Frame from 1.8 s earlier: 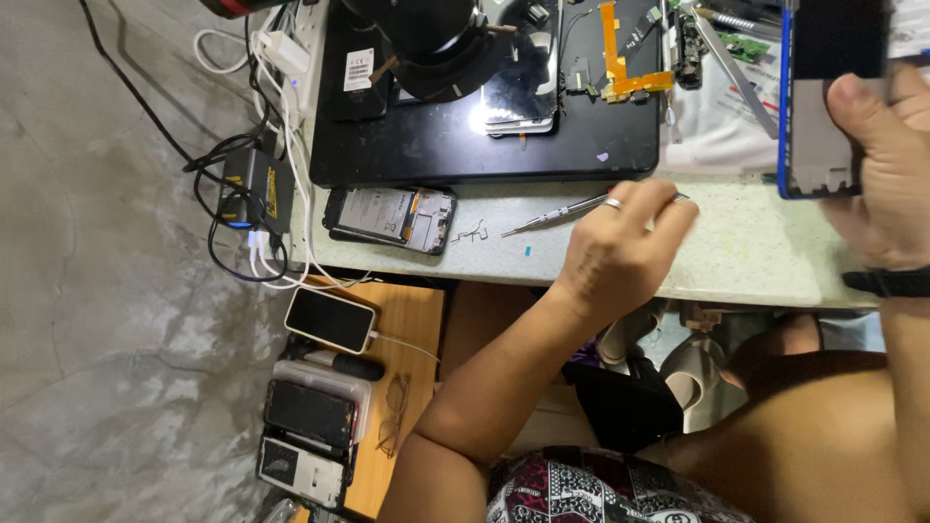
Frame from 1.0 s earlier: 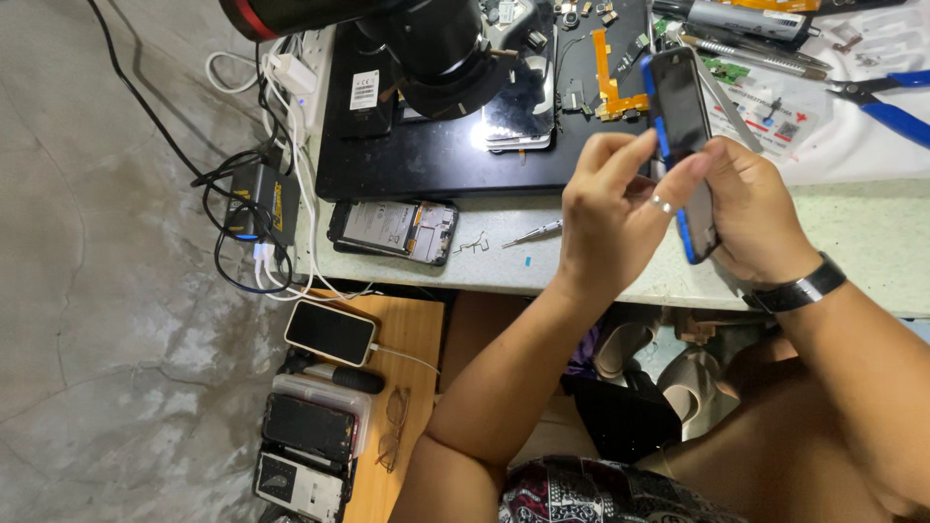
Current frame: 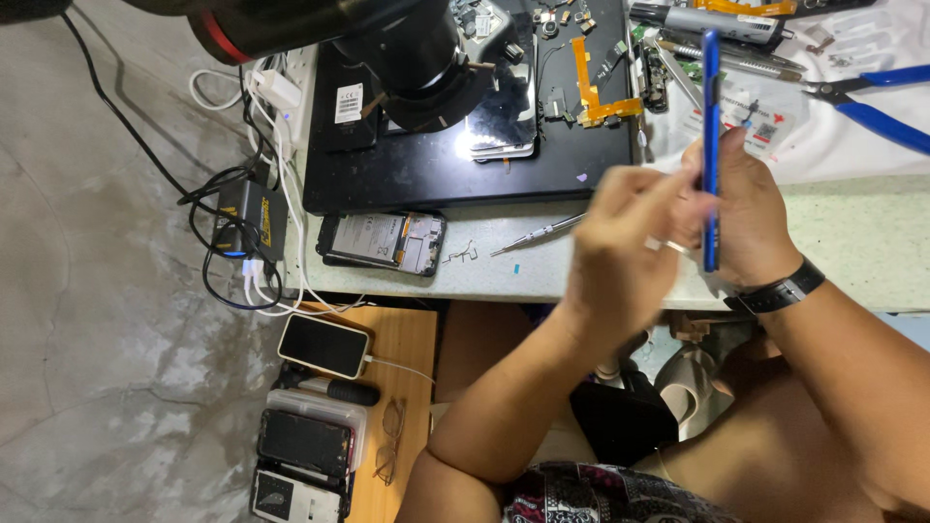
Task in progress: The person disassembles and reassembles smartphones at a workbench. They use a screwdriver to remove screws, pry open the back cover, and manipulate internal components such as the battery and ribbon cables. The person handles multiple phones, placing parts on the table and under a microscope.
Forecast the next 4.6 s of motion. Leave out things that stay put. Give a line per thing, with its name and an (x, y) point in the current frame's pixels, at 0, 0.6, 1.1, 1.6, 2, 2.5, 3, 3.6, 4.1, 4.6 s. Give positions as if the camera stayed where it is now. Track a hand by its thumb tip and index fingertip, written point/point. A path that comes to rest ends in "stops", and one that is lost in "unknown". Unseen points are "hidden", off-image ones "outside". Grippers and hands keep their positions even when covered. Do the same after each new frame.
blue-edged phone frame: (711, 151) (682, 166) (677, 165) (693, 158) (725, 213) (724, 239) (694, 252) (639, 250) (625, 246) (618, 249)
small SIM card tray: hidden (621, 123) (638, 128) (639, 143) (659, 177) (656, 211) (633, 224) (576, 221) (561, 225) (559, 221)
left hand: (702, 210)/(686, 167) (614, 142)/(604, 124) (625, 146)/(612, 129) (630, 170)/(636, 154) (636, 215)/(646, 206) (625, 244)/(640, 231) (621, 243)/(626, 230) (554, 226)/(562, 210) (545, 227)/(547, 214) (545, 223)/(551, 209)
right hand: (743, 131)/(690, 171) (718, 148)/(679, 182) (708, 148)/(669, 173) (726, 145)/(689, 169) (734, 219)/(730, 208) (736, 245)/(734, 231) (705, 258)/(704, 244) (646, 258)/(646, 244) (635, 258)/(636, 240) (627, 255)/(619, 241)

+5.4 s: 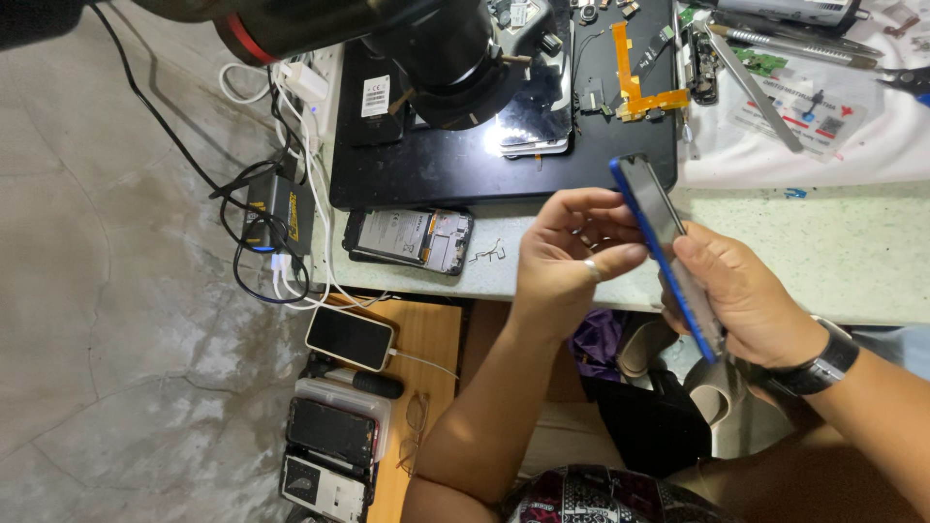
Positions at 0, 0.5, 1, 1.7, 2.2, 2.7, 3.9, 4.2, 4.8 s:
blue-edged phone frame: (667, 257) (699, 259) (670, 265) (655, 231) (385, 219) (384, 170) (630, 159) (666, 139) (769, 74)
black smartphone body: (375, 102) (375, 102) (375, 102) (375, 102) (375, 102) hidden (391, 93) (367, 88) (410, 275)
black phone back cover: (375, 99) (375, 99) (375, 99) (375, 99) (375, 99) hidden (391, 93) (367, 88) (411, 275)
left hand: (633, 252)/(615, 200) (685, 240)/(657, 209) (635, 216)/(626, 211) (626, 327)/(628, 287) (364, 285)/(373, 262) (373, 229)/(380, 207) (415, 142)/(376, 112) (381, 132)/(342, 95) (367, 378)/(384, 309)
right hand: (683, 234)/(649, 250) (711, 228)/(668, 294) (690, 243)/(656, 261) (671, 241)/(665, 226) (660, 247)/(693, 279) (600, 185)/(582, 161) (627, 179)/(627, 159) (665, 158)/(658, 128) (797, 86)/(766, 94)

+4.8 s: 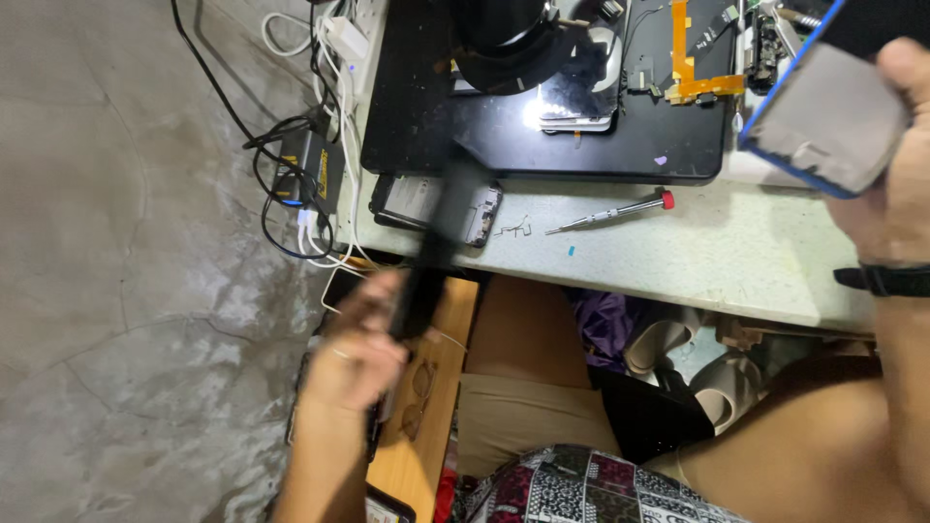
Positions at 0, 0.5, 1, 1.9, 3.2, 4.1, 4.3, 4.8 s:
blue-edged phone frame: (850, 73) outside outside (375, 107) (434, 55) stops
black smartphone body: (440, 244) (767, 274) (794, 260) (740, 252) (723, 243) stops
black phone back cover: (440, 244) (766, 274) (793, 260) (740, 252) (722, 243) stops
left hand: (381, 344)/(404, 277) (659, 337)/(693, 260) (662, 283)/(736, 247) (351, 159)/(357, 152) (667, 291)/(660, 209) (657, 303)/(666, 218) stops
right hand: (878, 90)/(840, 94) outside outside/(928, 86) (710, 291)/(706, 205) (775, 299)/(772, 198) (784, 303)/(796, 214) (781, 304)/(792, 216) (776, 303)/(787, 212)

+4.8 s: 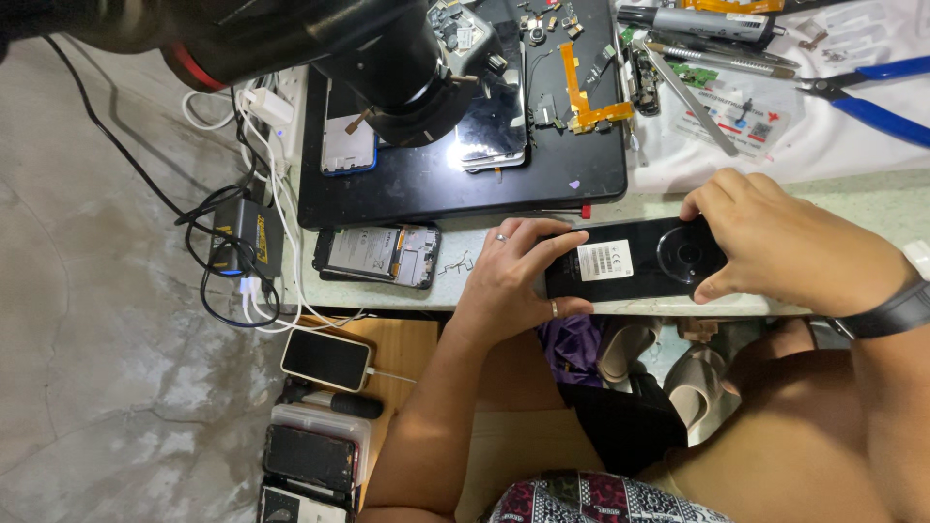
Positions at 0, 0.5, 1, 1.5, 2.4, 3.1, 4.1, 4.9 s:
metal craft knife: (722, 60) (722, 60) (722, 60) (722, 60) (722, 60) (722, 60) (722, 56) (810, 26)
left hand: (590, 313)/(582, 238) (585, 308)/(581, 242) (584, 304)/(578, 250) (540, 235)/(532, 227) (586, 277)/(571, 251) (585, 276)/(572, 254) stops
right hand: (703, 299)/(693, 216) (700, 296)/(690, 223) (702, 295)/(689, 230) (694, 297)/(679, 217) (635, 147)/(643, 147) (823, 56)/(832, 74) (787, 90)/(776, 92) (843, 64)/(829, 56)

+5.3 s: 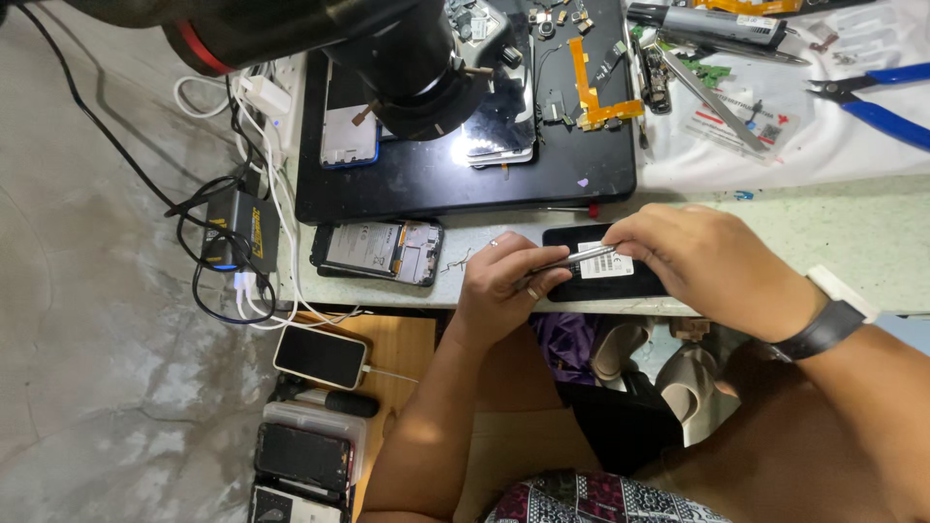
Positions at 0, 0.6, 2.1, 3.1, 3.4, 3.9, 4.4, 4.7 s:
black smartphone body: (628, 261) (632, 257) (633, 259) (637, 262) (636, 277) (642, 288) stops
black phone back cover: (628, 261) (633, 257) (632, 255) (631, 257) (631, 253) (653, 216) (658, 192) (653, 198)
metal craft knife: (578, 257) (498, 194) (541, 298) (575, 379) (575, 380) (533, 383) (515, 297) (500, 279)
left hand: (571, 275)/(563, 247) (490, 231)/(500, 219) (600, 300)/(588, 292) (608, 333)/(610, 326) (607, 331)/(611, 327) (585, 318)/(580, 315) (552, 253)/(544, 240) (546, 250)/(529, 225)
right hand: (623, 252)/(614, 235) (668, 304)/(652, 217) (659, 304)/(643, 213) (659, 304)/(643, 211) (664, 304)/(647, 212) (712, 240)/(676, 198) (712, 184)/(700, 169) (706, 176)/(695, 168)

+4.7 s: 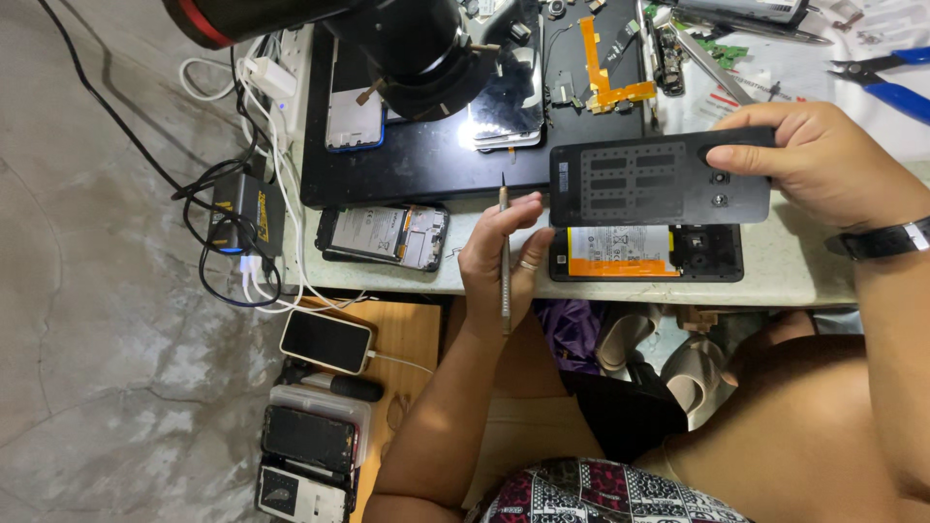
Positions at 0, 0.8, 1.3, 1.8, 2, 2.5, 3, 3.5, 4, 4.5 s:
black smartphone body: (647, 250) (647, 250) (647, 250) (647, 250) (647, 250) (646, 237) (649, 239) (654, 229) (667, 226) (656, 227)
black phone back cover: (661, 180) (636, 197) (627, 229) (488, 120) (496, 104) (512, 84) stops
metal craft knife: (504, 259) (523, 258) (523, 277) (449, 200) (456, 175) (486, 182) (535, 258) stops
left hand: (551, 231)/(535, 206) (590, 264)/(555, 223) (587, 293)/(548, 255) (507, 174)/(449, 168) (513, 147)/(456, 143) (536, 155)/(489, 142) (586, 287)/(558, 231) (584, 280)/(550, 238) (578, 274)/(552, 231) (579, 286)/(556, 234)
right hand: (715, 157)/(704, 150) (697, 173)/(681, 166) (667, 197)/(654, 185) (701, 142)/(704, 128) (694, 179)/(691, 147) (718, 293)/(703, 189) (715, 295)/(713, 199) (708, 268)/(705, 195) (723, 232)/(706, 198) (718, 229)/(698, 200)

